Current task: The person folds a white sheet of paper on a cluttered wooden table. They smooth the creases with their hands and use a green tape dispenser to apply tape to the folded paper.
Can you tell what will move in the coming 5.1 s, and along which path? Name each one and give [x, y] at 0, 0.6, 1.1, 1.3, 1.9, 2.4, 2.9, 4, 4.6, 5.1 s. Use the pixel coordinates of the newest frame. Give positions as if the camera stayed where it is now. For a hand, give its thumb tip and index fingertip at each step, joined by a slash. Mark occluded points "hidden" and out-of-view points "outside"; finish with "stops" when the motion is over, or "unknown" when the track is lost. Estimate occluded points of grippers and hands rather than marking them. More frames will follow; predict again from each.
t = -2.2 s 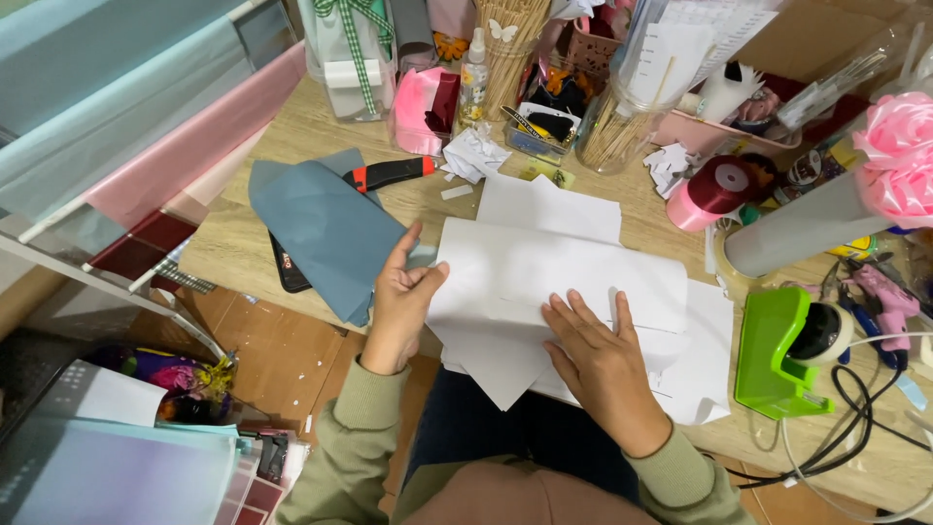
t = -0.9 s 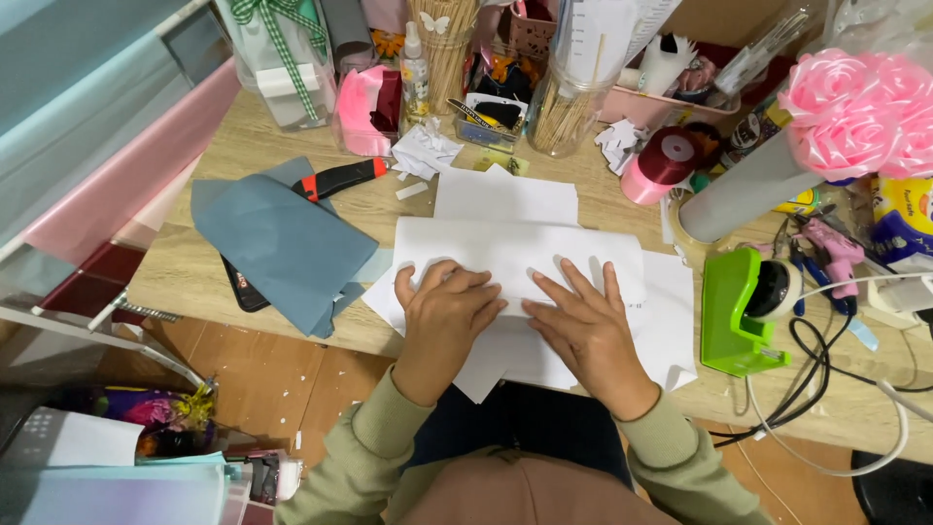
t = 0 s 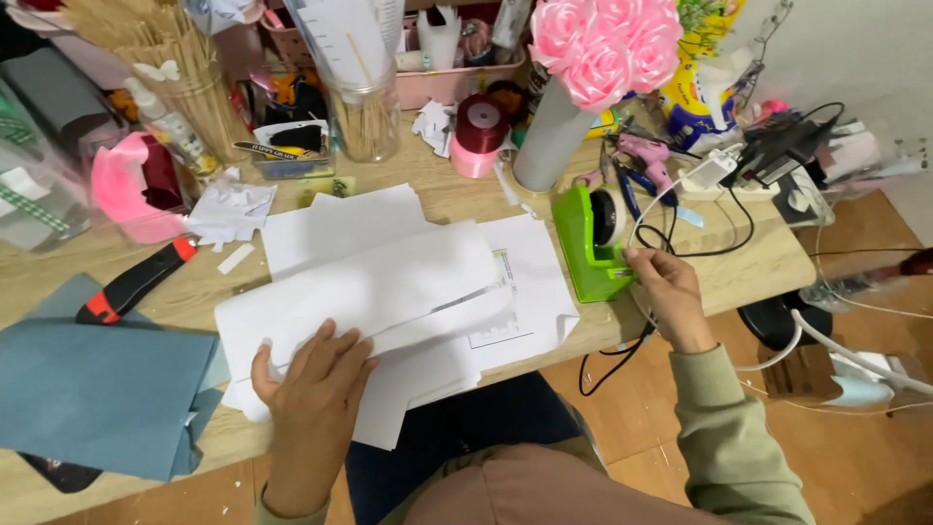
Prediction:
piece of clear tape: hidden hidden hidden hidden [629, 274] [621, 280] [484, 310] [354, 327] [355, 331] [349, 322]
left hand: [372, 363]/[371, 348] [372, 360]/[370, 347] [371, 362]/[369, 351] [373, 359]/[372, 350] [375, 353]/[372, 344] [363, 346]/[364, 345] [369, 357]/[369, 348] [376, 352]/[358, 350] stops
right hand: [630, 252]/[621, 258] [634, 241]/[636, 248] [634, 271]/[636, 258] [631, 276]/[627, 274] [622, 278]/[620, 290] [616, 290]/[617, 293] [493, 320]/[489, 319] [358, 337]/[361, 334] [361, 337]/[357, 332] [349, 331]/[336, 290]

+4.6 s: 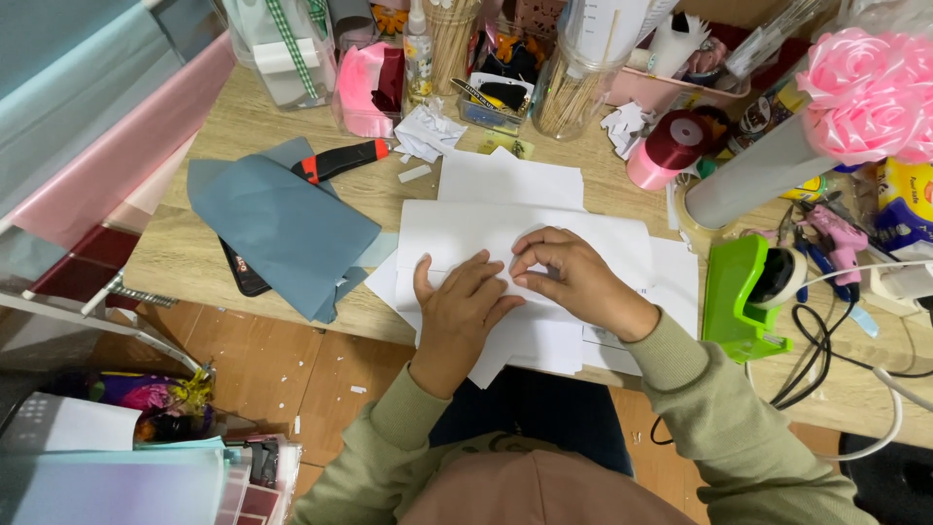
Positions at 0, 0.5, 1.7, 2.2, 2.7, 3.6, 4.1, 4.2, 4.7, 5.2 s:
white paper-wrapped package: [525, 262] [526, 262] [532, 256] [536, 256] [545, 246] [559, 247] [559, 245] [559, 246] [557, 242] [558, 232]
left hand: [523, 297]/[502, 291] [522, 298]/[500, 291] [474, 314]/[482, 289] [472, 316]/[479, 284] [545, 356]/[549, 350] [524, 313]/[540, 281] [560, 294]/[574, 262] [562, 299]/[573, 265] [555, 300]/[573, 262] [524, 294]/[509, 221]
right hand: [516, 279]/[512, 274] [507, 269]/[509, 230] [569, 337]/[573, 310] [566, 337]/[570, 313] [589, 308]/[602, 267] [584, 323]/[579, 280] [584, 314]/[584, 288] [580, 315]/[584, 294] stops

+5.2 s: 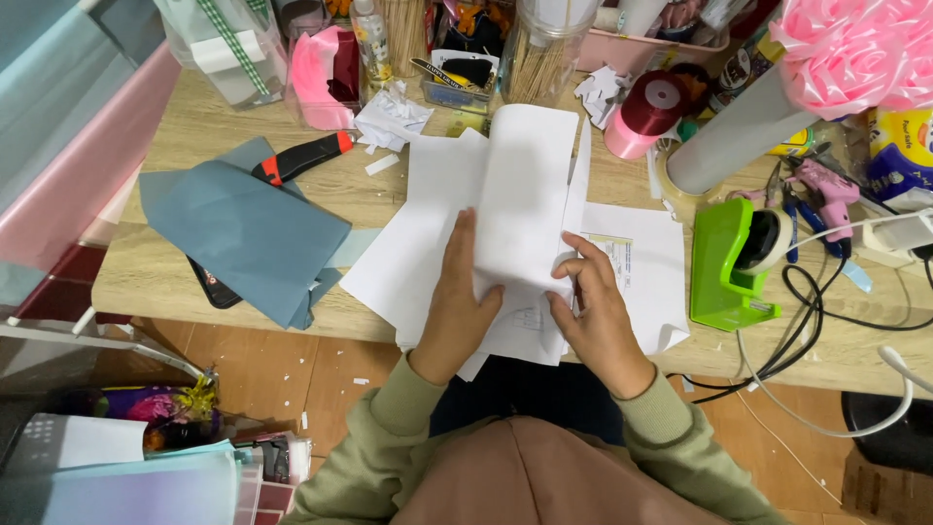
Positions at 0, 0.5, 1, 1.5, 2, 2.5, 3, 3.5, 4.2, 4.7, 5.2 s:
left hand: [495, 286]/[473, 211] [470, 290]/[458, 235] [477, 295]/[467, 236] [474, 296]/[487, 248] [539, 298]/[592, 248] [549, 284]/[594, 242] [559, 281]/[589, 254] [562, 287]/[587, 247] [508, 276]/[570, 262] stops
right hand: [554, 296]/[561, 280] [549, 302]/[580, 231] [561, 301]/[584, 228] [568, 303]/[608, 233] [570, 303]/[594, 245] [569, 325]/[591, 272] [581, 332]/[575, 285] [508, 350]/[496, 338] [578, 350]/[544, 347] [554, 348]/[552, 343] [539, 368]/[550, 331]

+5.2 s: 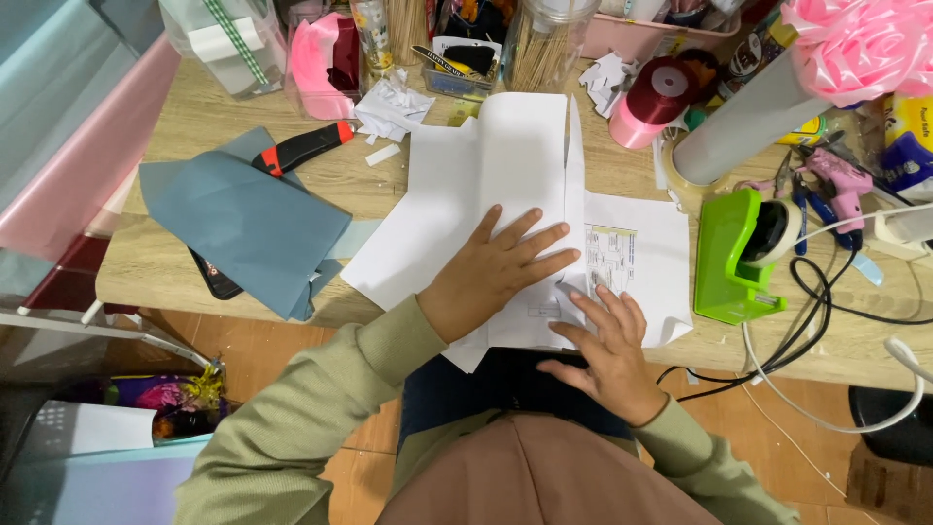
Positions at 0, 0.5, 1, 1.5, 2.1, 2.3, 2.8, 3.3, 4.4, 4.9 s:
left hand: [516, 267]/[576, 256] [558, 252]/[573, 252] [563, 265]/[574, 246] [556, 283]/[575, 240] [503, 265]/[541, 255] [443, 278]/[485, 274] [487, 285]/[482, 277] [510, 284]/[494, 277] [535, 339]/[517, 280] [533, 371]/[524, 296]
right hand: [540, 361]/[552, 324] [572, 316]/[592, 291] [567, 303]/[565, 296] [564, 282]/[585, 220] [544, 278]/[569, 214] [544, 278]/[569, 214] [543, 279]/[571, 216] [544, 276]/[571, 214] [528, 278]/[573, 214] [527, 278]/[575, 213]

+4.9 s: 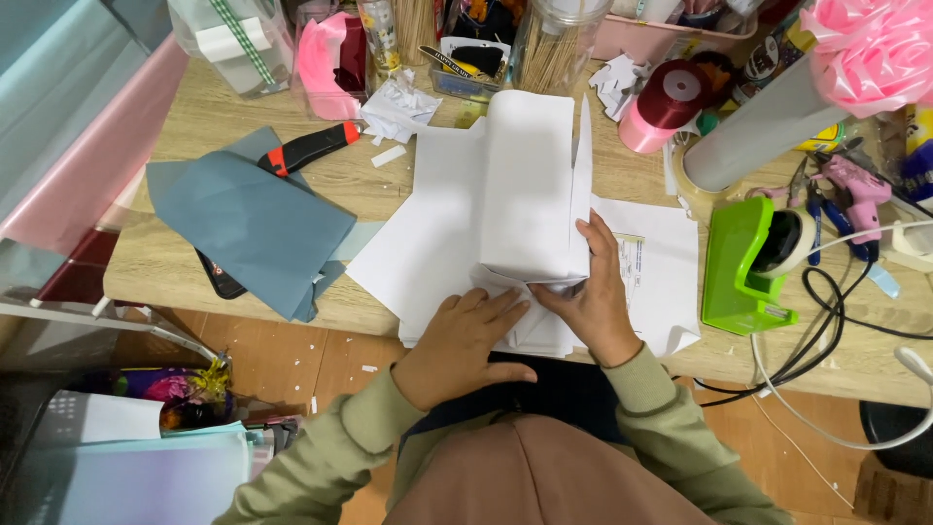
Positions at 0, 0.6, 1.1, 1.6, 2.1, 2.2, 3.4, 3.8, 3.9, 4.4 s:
left hand: [536, 380]/[528, 303] [502, 310]/[531, 290] [514, 309]/[534, 297] [528, 318]/[552, 274] [523, 287]/[551, 279] [522, 285]/[548, 283] [529, 294]/[515, 303] [521, 309]/[519, 299] [521, 288]/[518, 293] [530, 283]/[517, 295]
right hand: [532, 286]/[582, 221] [532, 284]/[590, 221] [540, 310]/[536, 295] [562, 301]/[546, 300] [552, 299]/[549, 300] [551, 300]/[550, 301] [544, 312]/[542, 303] [541, 321]/[539, 325] [537, 327]/[534, 326] [542, 315]/[535, 309]

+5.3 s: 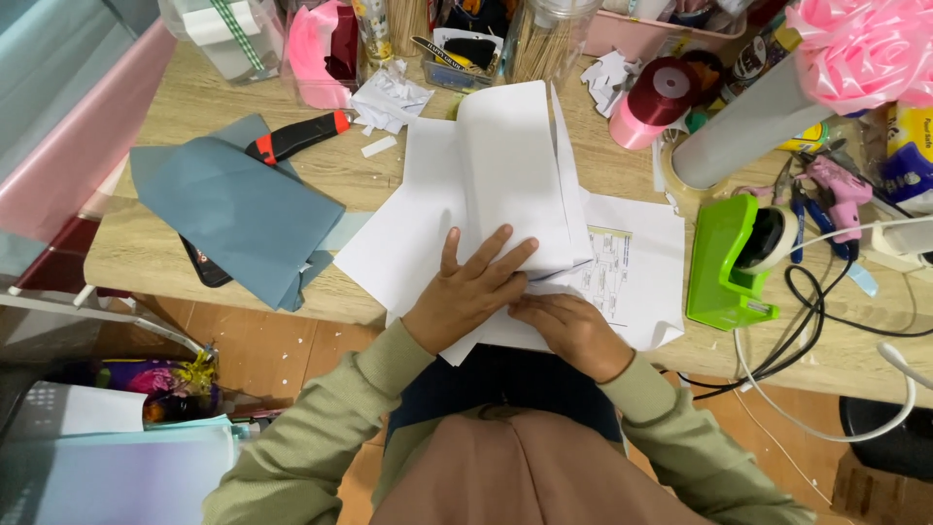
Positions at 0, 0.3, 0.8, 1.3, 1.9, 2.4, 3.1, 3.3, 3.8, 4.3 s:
left hand: [524, 279]/[513, 279] [521, 276]/[515, 278] [515, 272]/[514, 278] [524, 272]/[519, 283] [526, 276]/[519, 289] [530, 276]/[520, 290] [525, 275]/[515, 289] [522, 275]/[514, 289] [525, 276]/[524, 278] [536, 276]/[532, 276]
right hand: [524, 319]/[512, 308] [527, 329]/[516, 317] [531, 340]/[523, 330] [543, 307]/[533, 299] [551, 283]/[546, 285] [546, 290]/[540, 292] [548, 278]/[536, 276] [548, 279]/[540, 275] stops

